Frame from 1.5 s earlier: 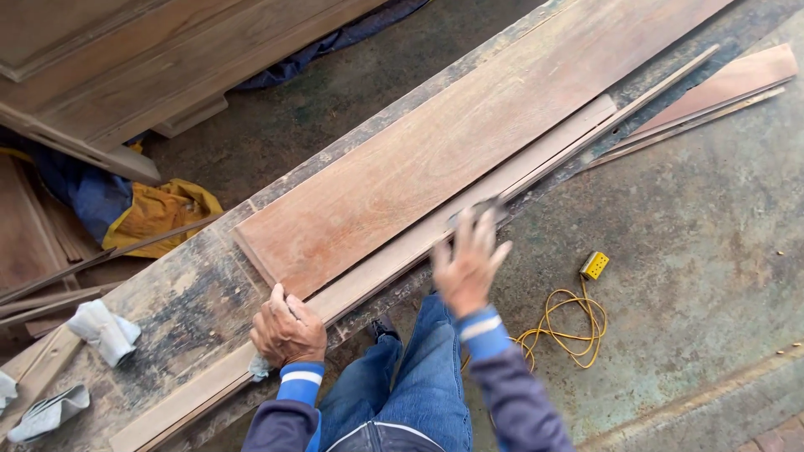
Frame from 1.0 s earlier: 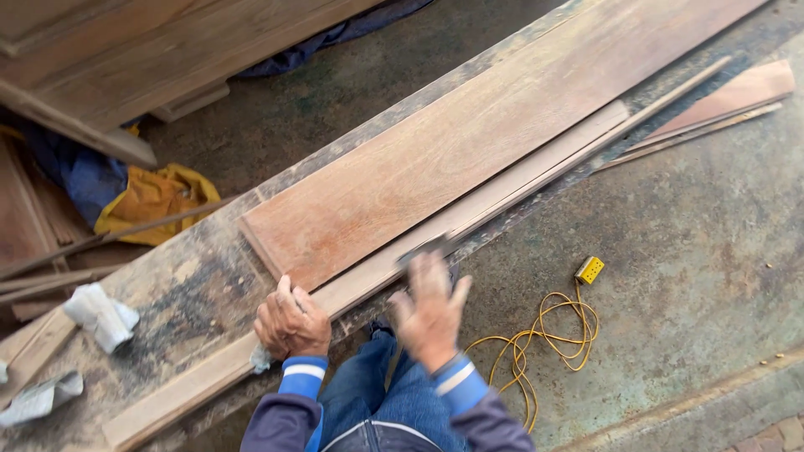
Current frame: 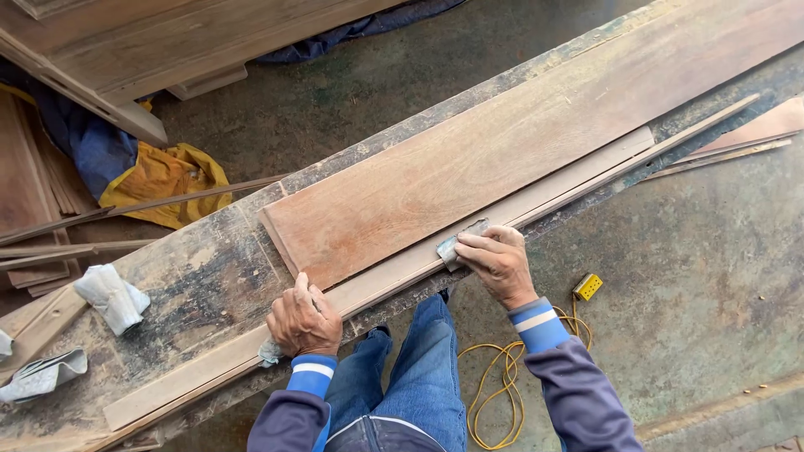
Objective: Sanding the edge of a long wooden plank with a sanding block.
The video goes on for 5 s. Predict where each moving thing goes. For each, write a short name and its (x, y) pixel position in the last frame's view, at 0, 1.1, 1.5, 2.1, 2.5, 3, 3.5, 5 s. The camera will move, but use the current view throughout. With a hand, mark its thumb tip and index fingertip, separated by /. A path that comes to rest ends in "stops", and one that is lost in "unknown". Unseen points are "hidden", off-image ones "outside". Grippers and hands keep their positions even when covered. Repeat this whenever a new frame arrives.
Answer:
grey sanding block: (461, 246) (544, 224) (655, 180) (654, 196) (647, 207) (631, 206) (627, 210) (577, 226)
rolled pale grey sandpaper: (270, 352) (433, 241) (432, 238) (423, 237) (419, 237) (414, 236) hidden (450, 229)
left hand: (313, 288)/(301, 271) (493, 268)/(488, 246) (488, 267)/(487, 240) (477, 266)/(479, 240) (473, 267)/(476, 240) (468, 268)/(467, 243) (463, 273)/(462, 253) (506, 259)/(512, 238)
right hand: (447, 265)/(441, 259) (539, 238)/(539, 234) (647, 180)/(635, 185) (666, 192)/(670, 172) (650, 199)/(652, 196) (638, 197)/(629, 204) (640, 201)/(632, 205) (592, 215)/(587, 220)

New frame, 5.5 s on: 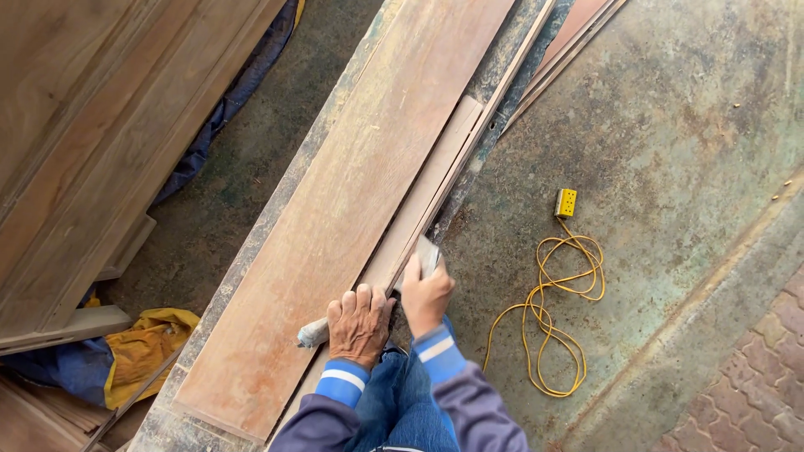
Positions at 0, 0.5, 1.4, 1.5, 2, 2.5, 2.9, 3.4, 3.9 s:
grey sanding block: (421, 260) (427, 261) (445, 220) (420, 258) (429, 255) (478, 175) (500, 144) (485, 152) (483, 111)
left hand: (393, 304)/(378, 291) (393, 303)/(377, 291) (394, 300)/(379, 285) (392, 300)/(379, 285) (394, 302)/(380, 292) (386, 312)/(371, 298) (391, 313)/(375, 299) (383, 317)/(367, 301) (381, 310)/(365, 295)
right hand: (422, 249)/(426, 249) (425, 251)/(426, 258) (441, 218)/(445, 219) (422, 245)/(425, 243) (427, 242)/(438, 235) (473, 171)/(474, 175) (497, 137)/(524, 125) (483, 184)/(487, 133) (457, 142)/(470, 115)

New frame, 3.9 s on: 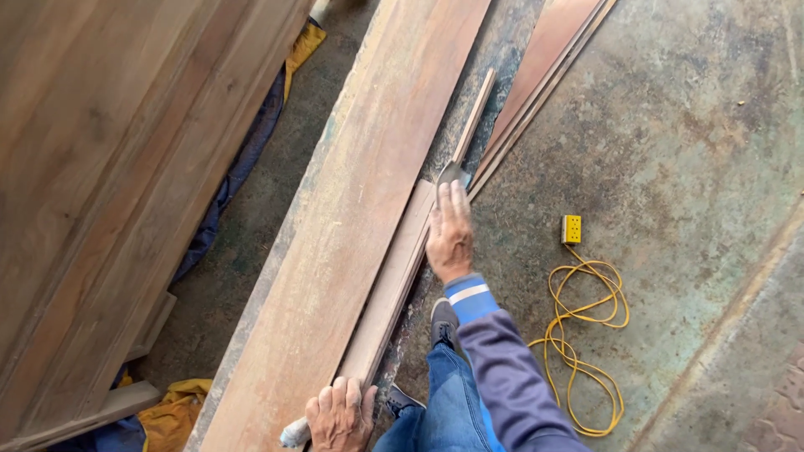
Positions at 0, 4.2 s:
left hand: (373, 389)/(355, 377) (379, 397)/(362, 393)
right hand: (430, 215)/(439, 189) (423, 215)/(459, 172)

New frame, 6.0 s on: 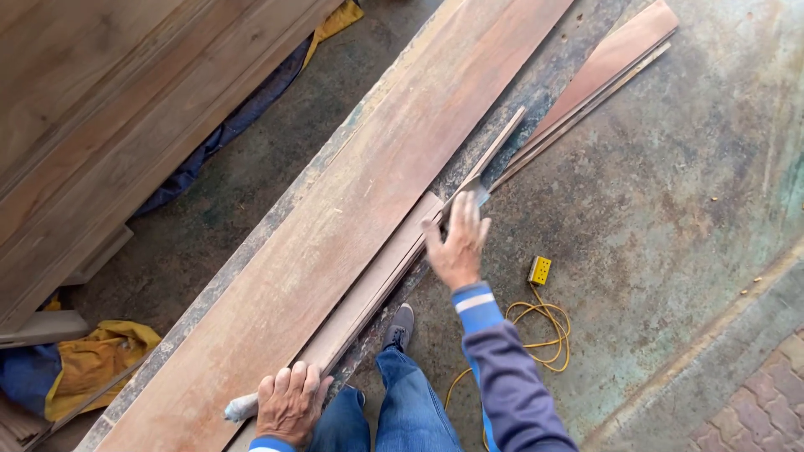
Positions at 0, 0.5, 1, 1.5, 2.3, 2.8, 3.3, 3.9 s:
grey sanding block: (465, 203) (444, 236) (407, 277) (395, 303) (407, 282) (424, 253) (384, 300) (380, 304)
rolled pale grey sandpaper: (242, 407) (247, 410) (248, 410) (249, 415) (246, 405) (209, 443) stops
left hand: (329, 384)/(316, 367) (331, 383)/(318, 368) (335, 385)/(319, 373) (336, 387)/(317, 376) (338, 390)/(317, 366) (301, 426)/(290, 399) (295, 426)/(283, 403) (299, 433)/(280, 404)
right hand: (425, 219)/(465, 191) (406, 260)/(442, 229) (368, 298)/(405, 263) (361, 326)/(390, 288) (363, 318)/(392, 281) (385, 285)/(417, 251) (346, 327)/(378, 293) (341, 335)/(370, 303)

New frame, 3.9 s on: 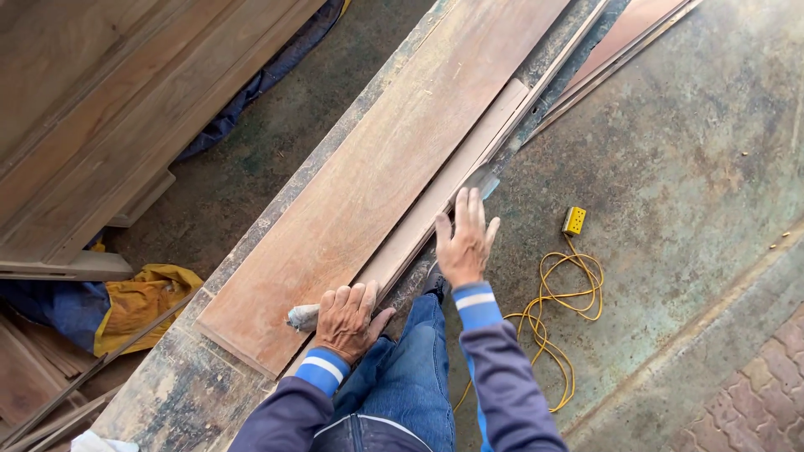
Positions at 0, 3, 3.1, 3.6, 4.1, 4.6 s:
grey sanding block: (472, 191) (525, 132) (487, 185) (449, 225) (443, 226) (456, 222)
left hand: (390, 313)/(374, 282) (374, 340)/(369, 315) (381, 319)/(376, 291) (387, 314)/(383, 290) (384, 314)/(379, 288) (390, 308)/(385, 282)
right hand: (431, 221)/(458, 194) (477, 170)/(514, 137) (443, 229)/(473, 191) (434, 246)/(460, 238) (437, 224)/(463, 220) (460, 215)/(470, 215)

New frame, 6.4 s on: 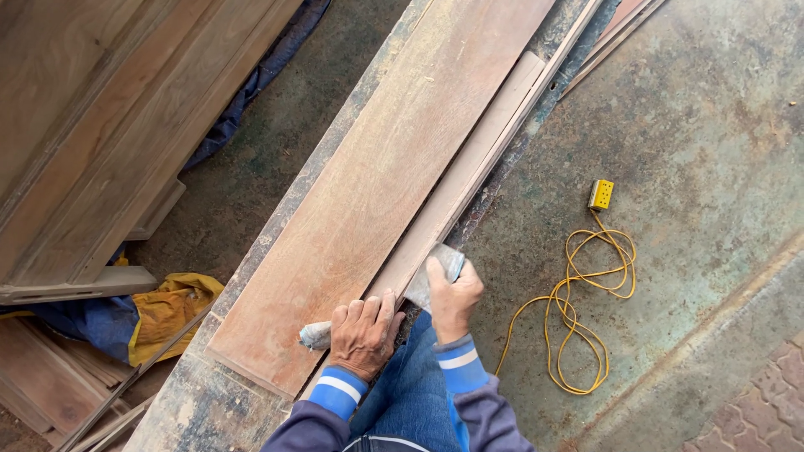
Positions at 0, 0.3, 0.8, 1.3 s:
grey sanding block: (435, 275) (452, 242) (464, 225) (460, 237)
right hand: (433, 259)/(438, 262) (456, 228)/(459, 231) (468, 217)/(472, 219) (464, 224)/(468, 228)

